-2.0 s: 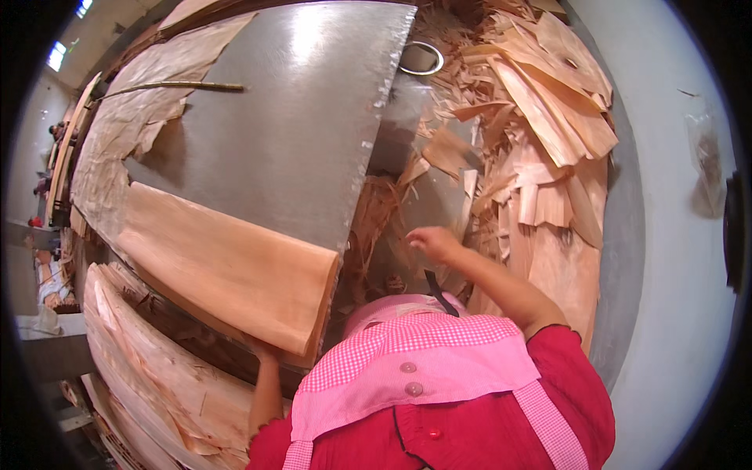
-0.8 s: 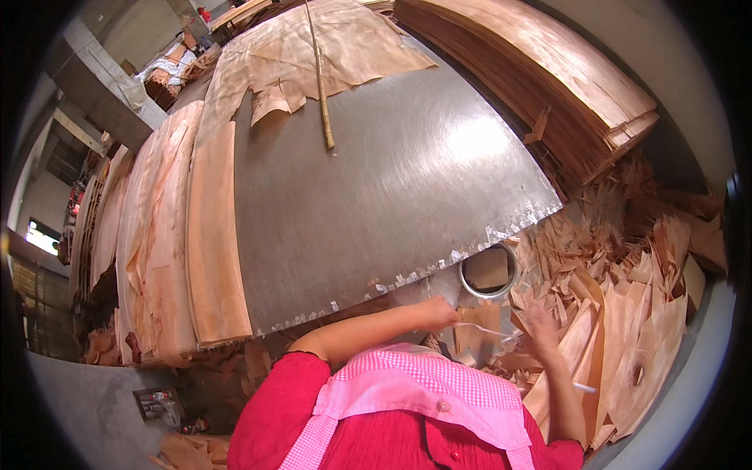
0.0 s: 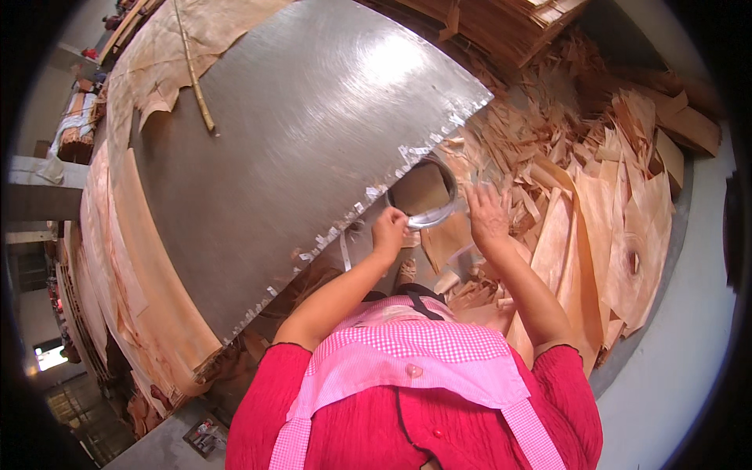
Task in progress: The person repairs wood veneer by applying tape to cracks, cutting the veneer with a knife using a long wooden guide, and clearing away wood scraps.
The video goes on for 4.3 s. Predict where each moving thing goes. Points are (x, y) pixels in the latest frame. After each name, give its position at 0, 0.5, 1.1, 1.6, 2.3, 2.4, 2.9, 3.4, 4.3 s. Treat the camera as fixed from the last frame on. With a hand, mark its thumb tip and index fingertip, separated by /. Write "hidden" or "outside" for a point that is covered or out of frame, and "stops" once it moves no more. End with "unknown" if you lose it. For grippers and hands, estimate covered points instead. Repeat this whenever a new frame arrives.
smooth orange veneer sheet: (159, 270) (159, 270) (159, 270) (159, 270) (159, 270) (159, 270) (159, 270) (151, 239) (131, 218)
white tape strip: (429, 217) (369, 255) (235, 400) (224, 415) (164, 358) (164, 362) (138, 306) (143, 259) (128, 215)
left hand: (406, 218)/(407, 220) (321, 299)/(320, 297) (216, 409)/(215, 404) (222, 422)/(225, 419) (147, 359)/(149, 360) (139, 347)/(140, 347) (116, 285)/(116, 282) (134, 218)/(134, 214) (127, 194)/(127, 190)
right hand: (463, 216)/(471, 181) (430, 237)/(425, 199) (259, 404)/(254, 399) (230, 412)/(231, 409) (181, 362)/(180, 354) (163, 349)/(157, 335) (133, 292)/(135, 292) (142, 259)/(143, 256) (134, 194)/(133, 199)

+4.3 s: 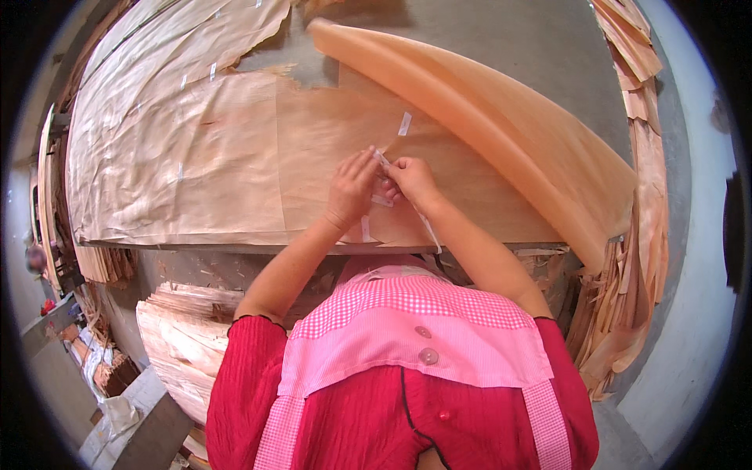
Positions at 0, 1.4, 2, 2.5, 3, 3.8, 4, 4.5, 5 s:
smooth orange veneer sheet: (482, 147) (486, 144) (489, 139) (478, 137) (479, 140) (509, 161) (538, 164) (543, 143) (543, 132)
white tape strip: (411, 202) (432, 195) (457, 204) (396, 184) (393, 184) (543, 248) (587, 237) (609, 234) (656, 252)
left hand: (372, 177)/(377, 158) (393, 152)/(394, 125) (396, 166)/(401, 137) (351, 113)/(356, 95) (359, 122)/(366, 104) (429, 137)/(443, 119) (452, 80)/(453, 77) (484, 5)/outside (477, 50)/(476, 49)
right hand: (384, 166)/(384, 177) (410, 140)/(408, 150) (441, 139)/(440, 144) (364, 103)/(365, 117) (367, 110)/(362, 119) (576, 209)/(571, 215) (609, 178)/(600, 163) (612, 187)/(607, 190) (662, 231)/(661, 233)

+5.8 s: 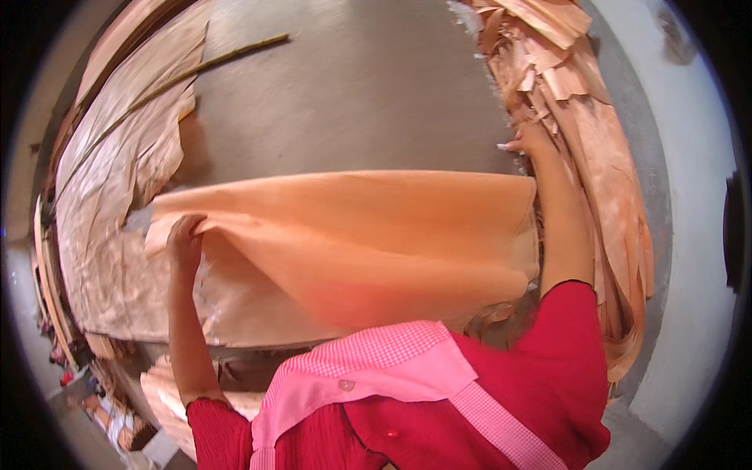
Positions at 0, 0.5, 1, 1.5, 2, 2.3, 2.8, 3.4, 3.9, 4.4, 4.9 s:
smooth orange veneer sheet: (358, 247) (340, 257) (325, 236) (351, 190) (324, 195) (307, 226) (288, 193) (288, 169) (272, 171) (265, 153) (297, 164)
white tape strip: (505, 147) (491, 164) hidden hidden hidden hidden hidden hidden hidden hidden hidden
black knife: hidden hidden (368, 211) (362, 216) (359, 207) (297, 127) (294, 100) (303, 31) (293, 19) (284, 19) (333, 177)
left hand: (200, 227)/(202, 217) (202, 241)/(202, 232) (205, 138)/(203, 150) (205, 132)/(196, 129) (240, 170)/(239, 165) (240, 171)/(240, 170) (240, 225)/(234, 203) (296, 238)/(277, 205) (315, 268)/(297, 234) (316, 268)/(301, 238) (309, 266)/(294, 235)
right hand: (510, 150)/(519, 140) (430, 341)/(420, 336) (469, 235)/(456, 201) (390, 219)/(381, 205) (377, 191)/(355, 184) (308, 132)/(295, 115) (304, 107)/(305, 100) (307, 43)/(312, 39) (297, 28)/(302, 24) (287, 26)/(282, 14) (358, 176)/(341, 160)

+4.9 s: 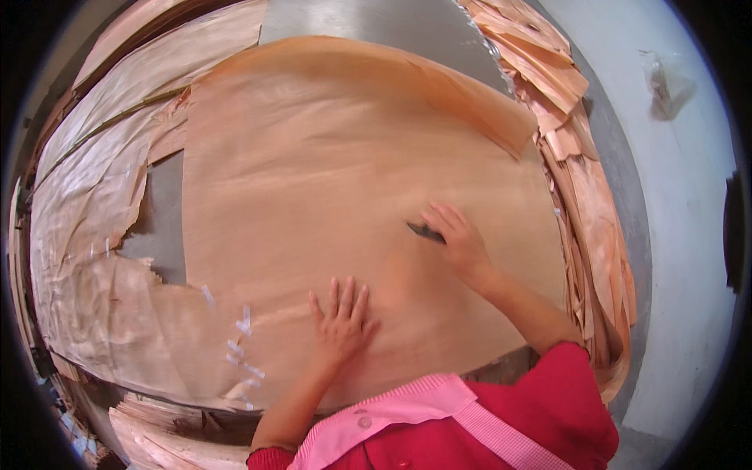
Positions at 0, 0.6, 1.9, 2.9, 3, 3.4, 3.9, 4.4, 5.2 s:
smooth orange veneer sheet: (364, 211) (362, 249) (302, 196) (332, 239) (331, 241) (330, 216) (319, 183) (320, 178) (311, 168)
black knife: (428, 233) (447, 302) (405, 95) (496, 84) (500, 83) (427, 23) (370, 36) (358, 43) (291, 60)
long bamboo pole: (123, 115) (123, 115) (123, 115) (123, 115) (123, 115) (123, 115) (123, 115) (123, 115) (146, 100)
wrinkled torn veneer sheet: (100, 200) (100, 200) (116, 193) (105, 211) (105, 211) (111, 204) stops
left hand: (377, 322)/(364, 290) (389, 378)/(381, 353) (188, 123)/(186, 114) (186, 200)/(198, 188) (185, 207)/(199, 194) (186, 219)/(195, 195) (212, 199)/(201, 180) (272, 165)/(252, 139) (267, 132)/(252, 116)
right hand: (444, 232)/(428, 215) (461, 298)/(453, 281) (404, 94)/(397, 89) (477, 83)/(472, 84) (479, 82)/(474, 83) (415, 36)/(413, 37) (369, 46)/(372, 46) (354, 54)/(357, 51) (301, 69)/(301, 65)

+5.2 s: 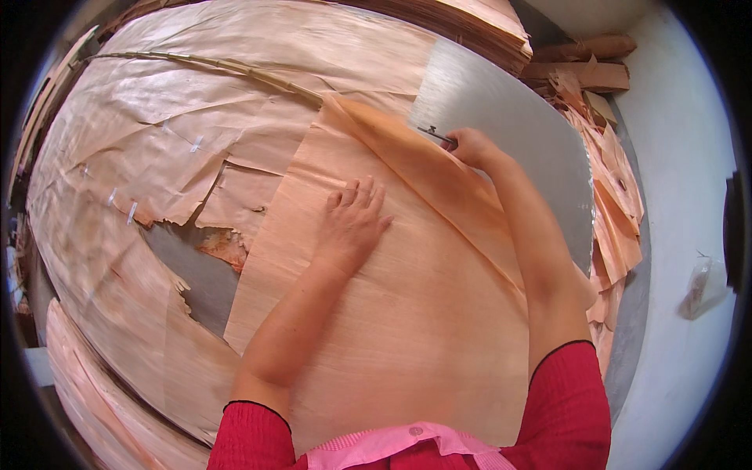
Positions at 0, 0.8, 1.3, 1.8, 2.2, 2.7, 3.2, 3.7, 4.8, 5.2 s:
smooth orange veneer sheet: (405, 276) (408, 309) (403, 296) (402, 296) (404, 295) (403, 291) (415, 304) (420, 316) (403, 290) (392, 308)
black knife: (438, 137) (436, 270) (469, 226) (476, 223) (459, 248) (483, 199) (482, 237) (549, 281) (539, 218) (431, 275)
long bamboo pole: (264, 78) (296, 215) (302, 181) (294, 166) (288, 161) (306, 118) (350, 170) (407, 190) (344, 113) (310, 106)
left hand: (388, 219)/(380, 188) (378, 210)/(368, 178) (375, 211)/(374, 181) (377, 210)/(374, 185) (381, 210)/(375, 186) (379, 212)/(373, 184) (373, 212)/(368, 194) (372, 207)/(367, 165) (377, 210)/(373, 182) (349, 232)/(353, 214)
right hand: (445, 156)/(446, 150) (432, 297)/(427, 270) (457, 259)/(453, 242) (469, 244)/(470, 244) (471, 259)/(466, 242) (498, 203)/(493, 189) (498, 252)/(497, 245) (543, 282)/(547, 272) (538, 217)/(544, 204) (423, 257)/(420, 268)

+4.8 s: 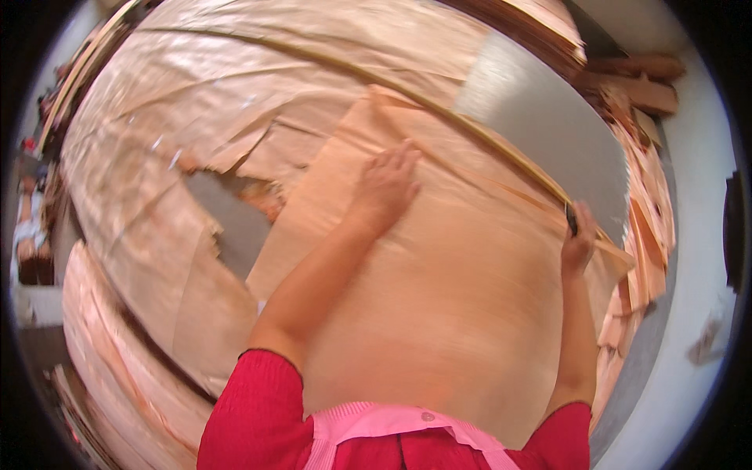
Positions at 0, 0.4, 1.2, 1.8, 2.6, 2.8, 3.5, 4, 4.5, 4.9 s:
smooth orange veneer sheet: (429, 270) (415, 286) (415, 286) (411, 283) (397, 285) stops
black knife: (571, 219) (458, 255) (323, 201) (365, 196) (349, 159) (344, 158) (345, 162) (368, 225) (358, 143) (349, 148)
long bamboo pole: (394, 88) (355, 75) stops
left hand: (415, 183)/(414, 156) (385, 200)/(391, 183) (301, 220)/(306, 167) (304, 211)/(311, 188) (329, 156)/(324, 137) (334, 158)/(333, 140) (331, 157)/(334, 143) (338, 158)/(335, 140) (350, 164)/(334, 135) (350, 165)/(337, 139)
right hand: (570, 217)/(577, 205) (453, 235)/(449, 247) (335, 215)/(335, 199) (372, 202)/(367, 191) (355, 176)/(355, 164) (353, 170)/(353, 163) (359, 177)/(357, 183) (378, 227)/(374, 221) (382, 145)/(359, 137) (367, 147)/(351, 143)

